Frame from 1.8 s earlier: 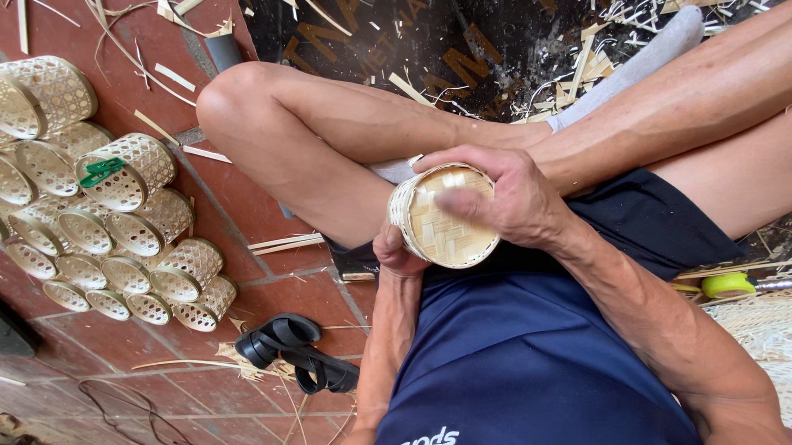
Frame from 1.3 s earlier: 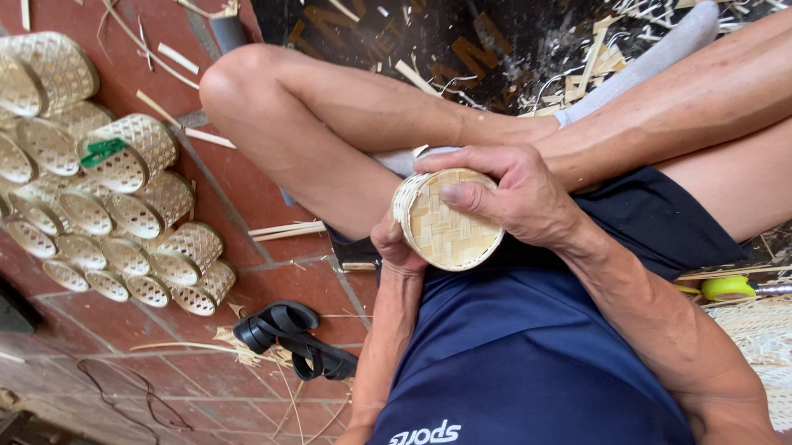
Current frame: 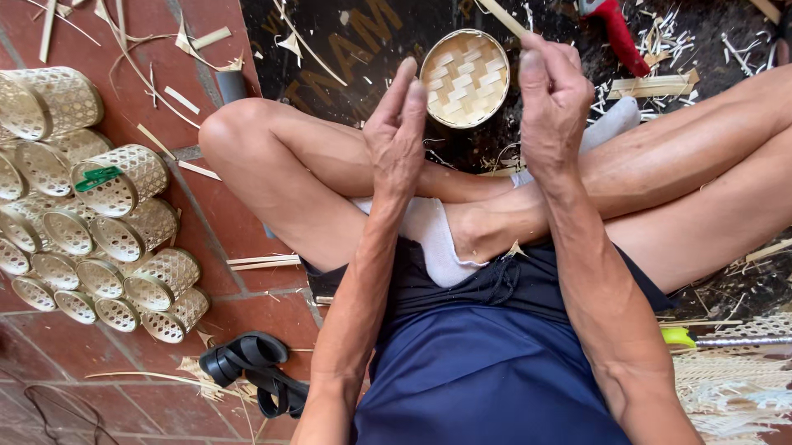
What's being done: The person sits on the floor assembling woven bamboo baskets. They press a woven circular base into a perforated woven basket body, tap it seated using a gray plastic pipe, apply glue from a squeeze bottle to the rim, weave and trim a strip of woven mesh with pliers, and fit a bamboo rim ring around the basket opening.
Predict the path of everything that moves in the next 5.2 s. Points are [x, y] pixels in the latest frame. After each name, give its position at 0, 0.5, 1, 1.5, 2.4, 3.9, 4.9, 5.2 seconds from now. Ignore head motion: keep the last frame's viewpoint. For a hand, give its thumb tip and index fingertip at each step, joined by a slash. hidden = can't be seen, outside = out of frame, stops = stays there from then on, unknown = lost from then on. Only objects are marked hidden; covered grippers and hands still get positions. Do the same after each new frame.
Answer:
small woven bamboo basket: [464, 79] [463, 111] [457, 108] [459, 105] [457, 55] stops
thin bamboo rim strip: hidden hidden hidden hidden hidden [264, 52] [432, 138] [463, 114]
left hand: [420, 94]/[410, 66] [436, 99]/[431, 82] [437, 93]/[430, 70] [434, 88]/[432, 51] [409, 87]/[391, 41] [276, 50]/[267, 40] [286, 127]/[295, 102] [367, 153]/[375, 143]
right hand: [518, 59]/[516, 37] [478, 84]/[482, 65] [459, 72]/[455, 55] [456, 64]/[441, 52] [461, 51]/[460, 23] [411, 135]/[401, 109] [575, 93]/[561, 77] [577, 118]/[566, 97]

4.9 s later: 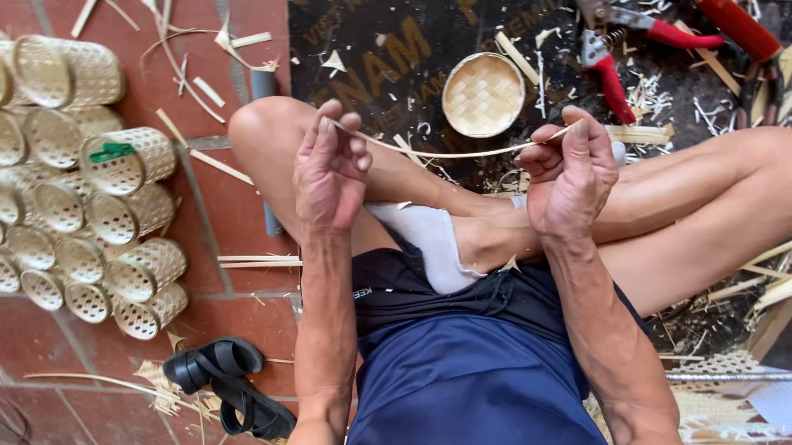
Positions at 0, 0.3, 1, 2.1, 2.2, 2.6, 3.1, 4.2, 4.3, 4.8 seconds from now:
thin bamboo rim strip: [455, 155] [506, 126] [506, 45] [512, 64] [499, 52] [499, 34] [502, 37] [494, 44] [494, 45] [500, 58]
left hand: [320, 126]/[331, 105] [409, 152]/[420, 144] [453, 112]/[453, 99] [470, 164]/[473, 144] [478, 157]/[479, 137] [487, 123]/[493, 102] [494, 115]/[486, 113] [476, 133]/[483, 112] [474, 136]/[482, 114] [469, 140]/[483, 121]
right hand: [586, 131]/[574, 116] [607, 140]/[598, 122] [559, 149]/[564, 134] [547, 139]/[547, 125] [529, 138]/[526, 125] [511, 137]/[515, 121] [508, 133]/[514, 121] [509, 128]/[514, 117] [512, 127]/[514, 119] [521, 137]/[520, 129]

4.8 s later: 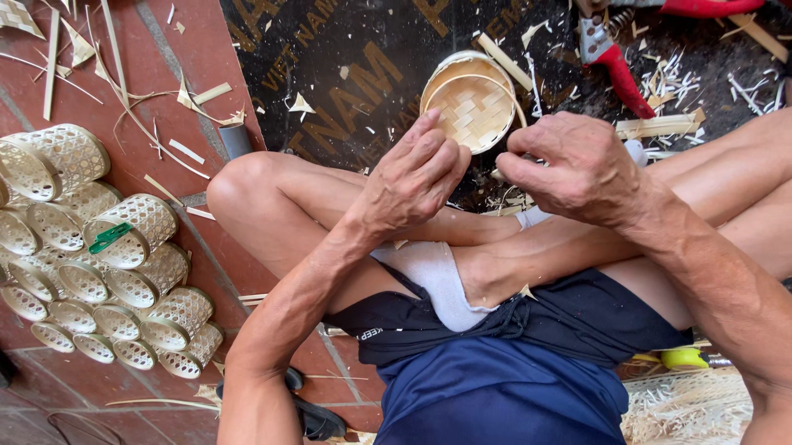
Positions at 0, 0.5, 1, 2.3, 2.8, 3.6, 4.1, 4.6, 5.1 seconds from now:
thin bamboo rim strip: [471, 75] [475, 83] [463, 56] [448, 93] [440, 101] stops
left hand: [453, 171]/[464, 150] [452, 163]/[462, 141] [454, 167]/[463, 142] [441, 191]/[450, 166] [439, 189]/[443, 177] [447, 176]/[437, 177] [447, 179]/[439, 175] stops
right hand: [510, 165]/[506, 159] [526, 180]/[516, 176] [503, 154]/[489, 142] [473, 178]/[481, 172] [465, 179]/[486, 178] [474, 174]/[470, 176] [478, 175]/[464, 174] [466, 181]/[464, 182] [465, 187]/[469, 182]

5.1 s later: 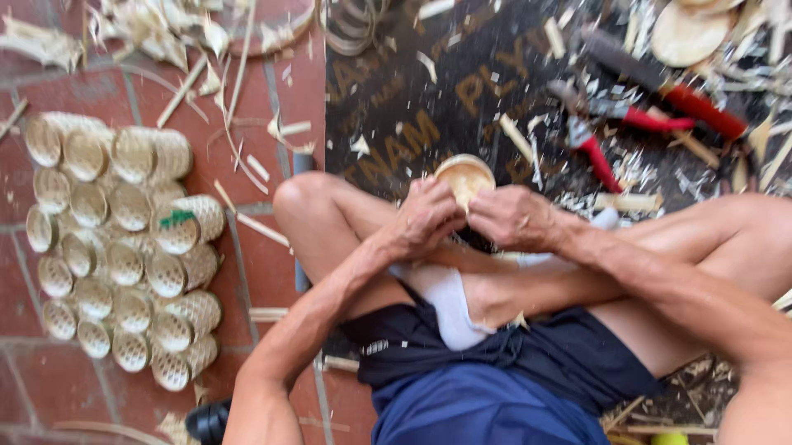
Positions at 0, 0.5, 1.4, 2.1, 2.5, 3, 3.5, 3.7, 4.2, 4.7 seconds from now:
left hand: [461, 223]/[458, 219] [462, 224]/[456, 221] [456, 228]/[458, 222] [455, 227]/[460, 221] [459, 222]/[457, 225] [466, 228]/[466, 218] stops

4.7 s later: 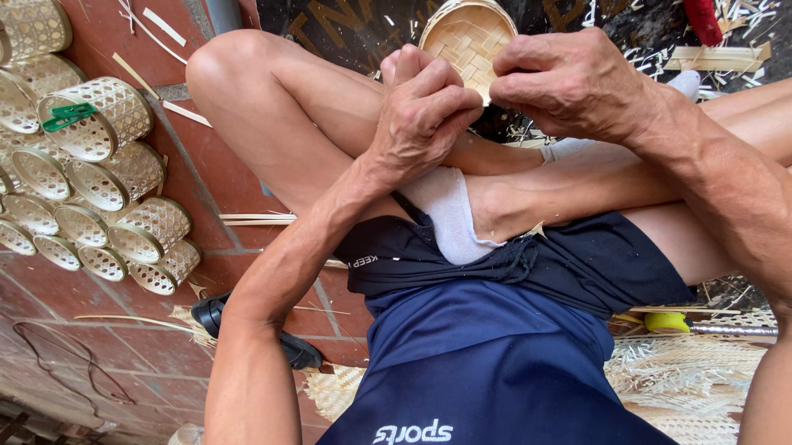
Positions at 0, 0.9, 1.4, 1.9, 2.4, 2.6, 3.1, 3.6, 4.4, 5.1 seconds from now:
thin bamboo rim strip: [469, 4] [443, 30] [430, 44] [478, 28] [481, 49] [476, 42] [446, 34] [467, 24] stops
left hand: [480, 111]/[477, 103] [478, 108]/[474, 106] [470, 115]/[471, 102] [460, 132]/[471, 99] [460, 136]/[473, 101] [471, 124]/[474, 102] [474, 117]/[471, 110] stops
right hand: [505, 96]/[498, 92] [493, 106]/[506, 103] [493, 104]/[497, 101] [493, 111]/[489, 98] [503, 124]/[498, 106] [494, 110]/[495, 100] [493, 104]/[497, 104] [495, 102]/[501, 104] [496, 105]/[497, 103] [499, 109]/[495, 94]

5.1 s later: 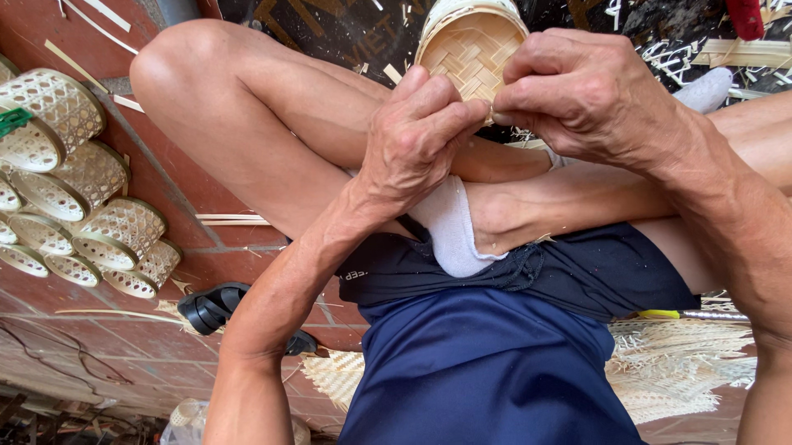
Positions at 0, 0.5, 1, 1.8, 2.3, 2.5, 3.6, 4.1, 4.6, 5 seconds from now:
thin bamboo rim strip: [471, 11] [472, 13] [473, 16] [482, 11] [450, 24] [446, 29] [440, 32] [445, 31] [429, 40] hidden
left hand: [482, 121]/[487, 107] [478, 126]/[486, 111] [474, 131]/[482, 115] [473, 127]/[480, 117] [474, 131]/[474, 125] [477, 131]/[474, 125] [479, 124]/[471, 119] [455, 141]/[480, 121] [444, 136]/[478, 123] [431, 104]/[438, 88]
right hand: [506, 115]/[503, 100] [501, 116]/[510, 94] [509, 118]/[513, 109] [526, 123]/[510, 119] [515, 124]/[514, 118] [511, 121]/[508, 118] [499, 128]/[514, 123] [509, 127]/[513, 123] [522, 128]/[511, 123] [577, 63]/[582, 44]

